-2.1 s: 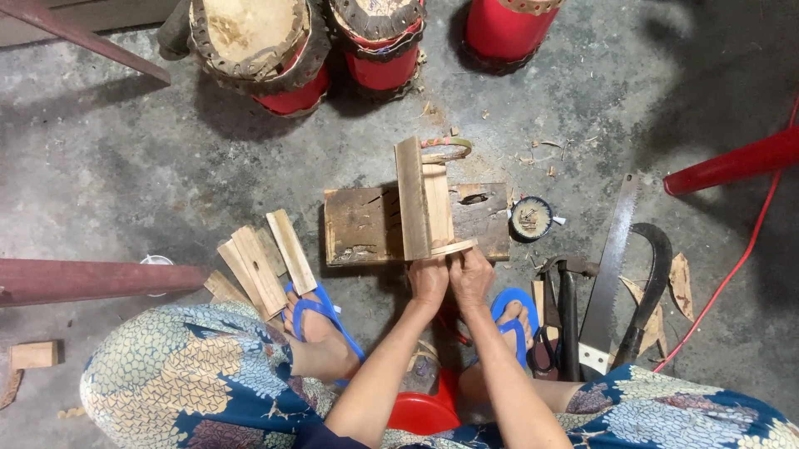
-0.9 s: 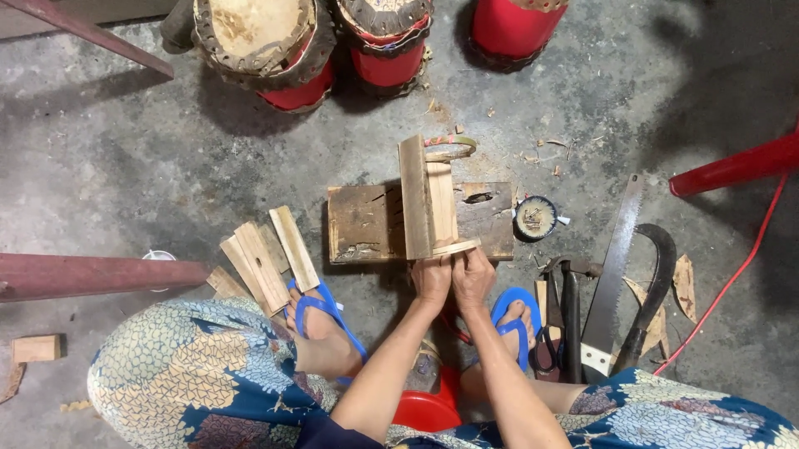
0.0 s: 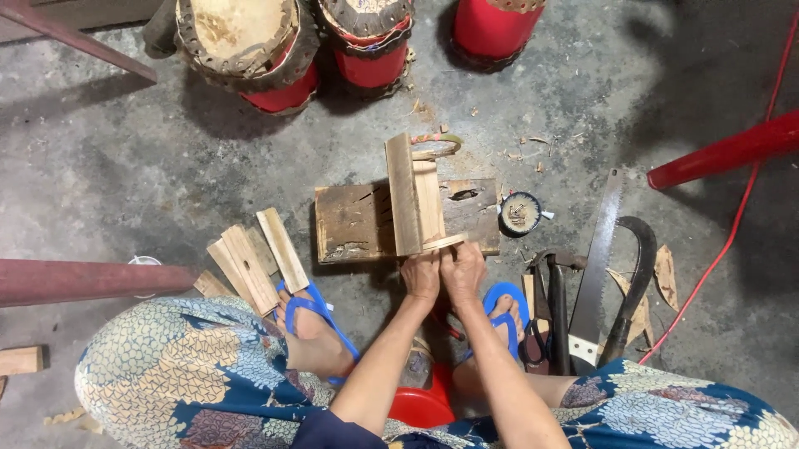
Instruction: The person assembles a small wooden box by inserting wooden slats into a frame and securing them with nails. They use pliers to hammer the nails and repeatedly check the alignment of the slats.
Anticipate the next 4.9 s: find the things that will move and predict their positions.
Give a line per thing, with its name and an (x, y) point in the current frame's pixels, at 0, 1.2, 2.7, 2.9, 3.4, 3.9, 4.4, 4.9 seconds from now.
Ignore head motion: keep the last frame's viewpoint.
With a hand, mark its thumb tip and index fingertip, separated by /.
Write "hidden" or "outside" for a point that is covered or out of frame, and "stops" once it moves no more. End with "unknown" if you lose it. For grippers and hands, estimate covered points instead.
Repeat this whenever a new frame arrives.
red-handled pliers: (448, 326) (448, 326) (461, 264) (456, 259) (458, 258) (449, 259) (450, 261) (459, 253)
right hand: (447, 242)/(448, 245) (461, 245)/(461, 246) (460, 290)/(471, 258) (457, 288)/(468, 258) (455, 283)/(466, 253) (453, 285)/(461, 260) (455, 282)/(461, 262) (460, 279)/(466, 258)

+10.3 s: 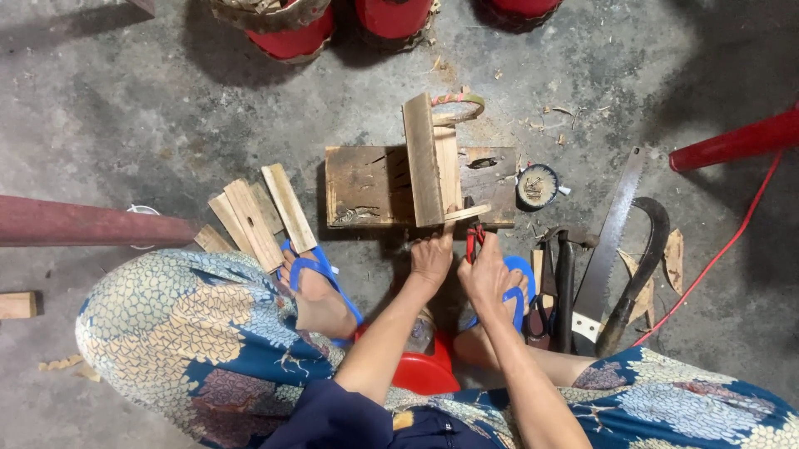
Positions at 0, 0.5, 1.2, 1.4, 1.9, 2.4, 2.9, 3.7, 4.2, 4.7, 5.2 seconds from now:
red-handled pliers: (474, 232) (468, 234) (470, 235) (468, 233) (476, 226) (467, 238) (473, 229) (472, 232) (487, 238) (515, 238) (509, 218)
left hand: (443, 244)/(451, 219) (443, 243)/(447, 216) (433, 217)/(411, 186) (433, 219)/(409, 183) (434, 222)/(412, 184) (434, 221)/(413, 182) (437, 222)/(413, 181) (438, 223)/(417, 184) (438, 218)/(417, 182) (438, 204)/(418, 174) (431, 200)/(429, 195)
right hand: (472, 258)/(479, 244) (471, 259)/(479, 246) (471, 257)/(480, 243) (470, 255)/(480, 238) (473, 252)/(486, 232) (468, 252)/(479, 238) (473, 247)/(484, 235) (469, 251)/(483, 243) (479, 262)/(495, 252) (487, 255)/(492, 250) (481, 231)/(488, 219)

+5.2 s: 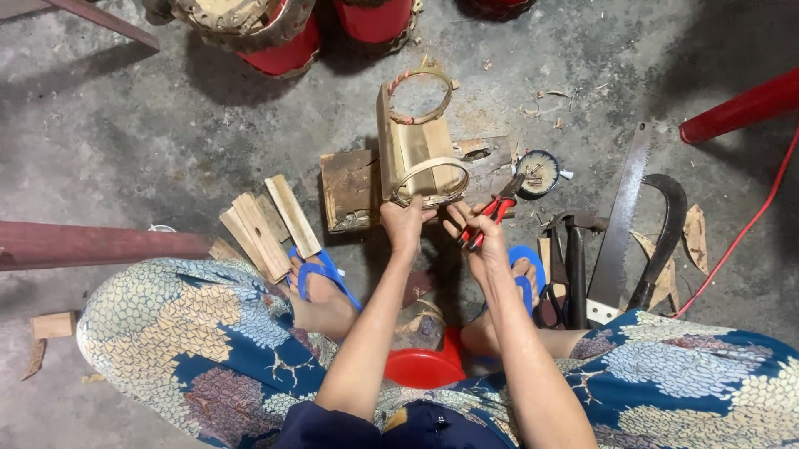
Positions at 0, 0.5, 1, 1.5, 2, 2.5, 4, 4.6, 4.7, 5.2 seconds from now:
wooden slat frame with bamboo hoops: (419, 143) (429, 144) (425, 151) (433, 148) (432, 146) (433, 145) (426, 135) (420, 136) (425, 132) (444, 107)
red-handled pliers: (497, 207) (497, 196) (495, 197) (488, 210) (470, 237) (459, 227) (477, 236) (473, 215) (475, 216) (473, 234)
left hand: (418, 198)/(417, 194) (428, 204)/(414, 188) (437, 204)/(405, 181) (434, 207)/(405, 166) (429, 206)/(402, 161) (428, 214)/(402, 167) (423, 195)/(401, 161) (426, 188)/(410, 176) (431, 186)/(415, 175) (441, 176)/(445, 159)
right hand: (469, 223)/(476, 211) (464, 203)/(476, 205) (464, 207)/(472, 207) (462, 227)/(474, 225) (459, 259)/(477, 241) (461, 240)/(472, 226) (466, 263)/(482, 251) (459, 238)/(486, 219) (457, 236)/(485, 218) (460, 248)/(479, 237)

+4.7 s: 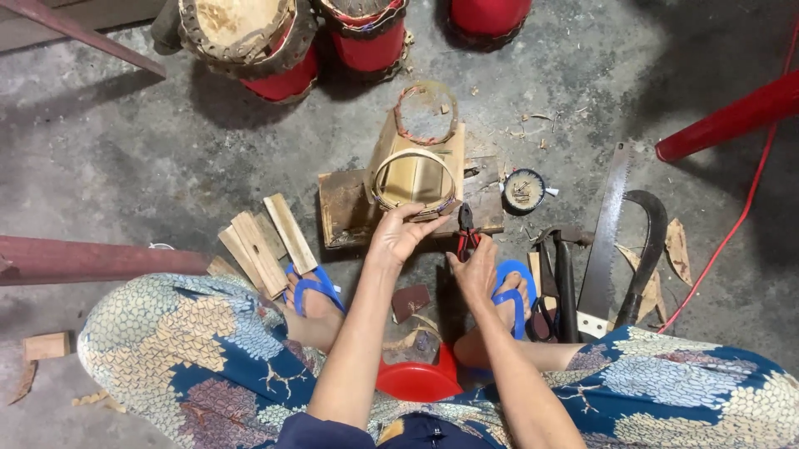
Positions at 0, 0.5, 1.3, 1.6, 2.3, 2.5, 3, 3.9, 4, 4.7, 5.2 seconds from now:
wooden slat frame with bamboo hoops: (417, 153) (435, 131) (472, 109) (482, 109) (477, 124) (460, 150) (452, 207) (426, 156) (429, 155) (431, 177) (457, 160)
red-handled pliers: (467, 233) (466, 251) (462, 268) stops
left hand: (423, 205)/(408, 195) (432, 197)/(437, 180) (450, 213)/(438, 191) (468, 209)/(456, 187) (436, 206)/(433, 186) (405, 212)/(411, 204) (391, 223)/(393, 210) (426, 194)/(408, 169) (424, 196)/(405, 168) (419, 197)/(403, 166) (416, 210)/(405, 172)
right hand: (450, 254)/(477, 235) (454, 265)/(472, 254) (525, 210)/(508, 210) (536, 204)/(512, 209) (529, 203)/(516, 201) (581, 189)/(546, 182) (535, 206)/(525, 192) (440, 227)/(471, 201) (443, 228)/(469, 213) (445, 238)/(456, 215) (448, 224)/(464, 212)

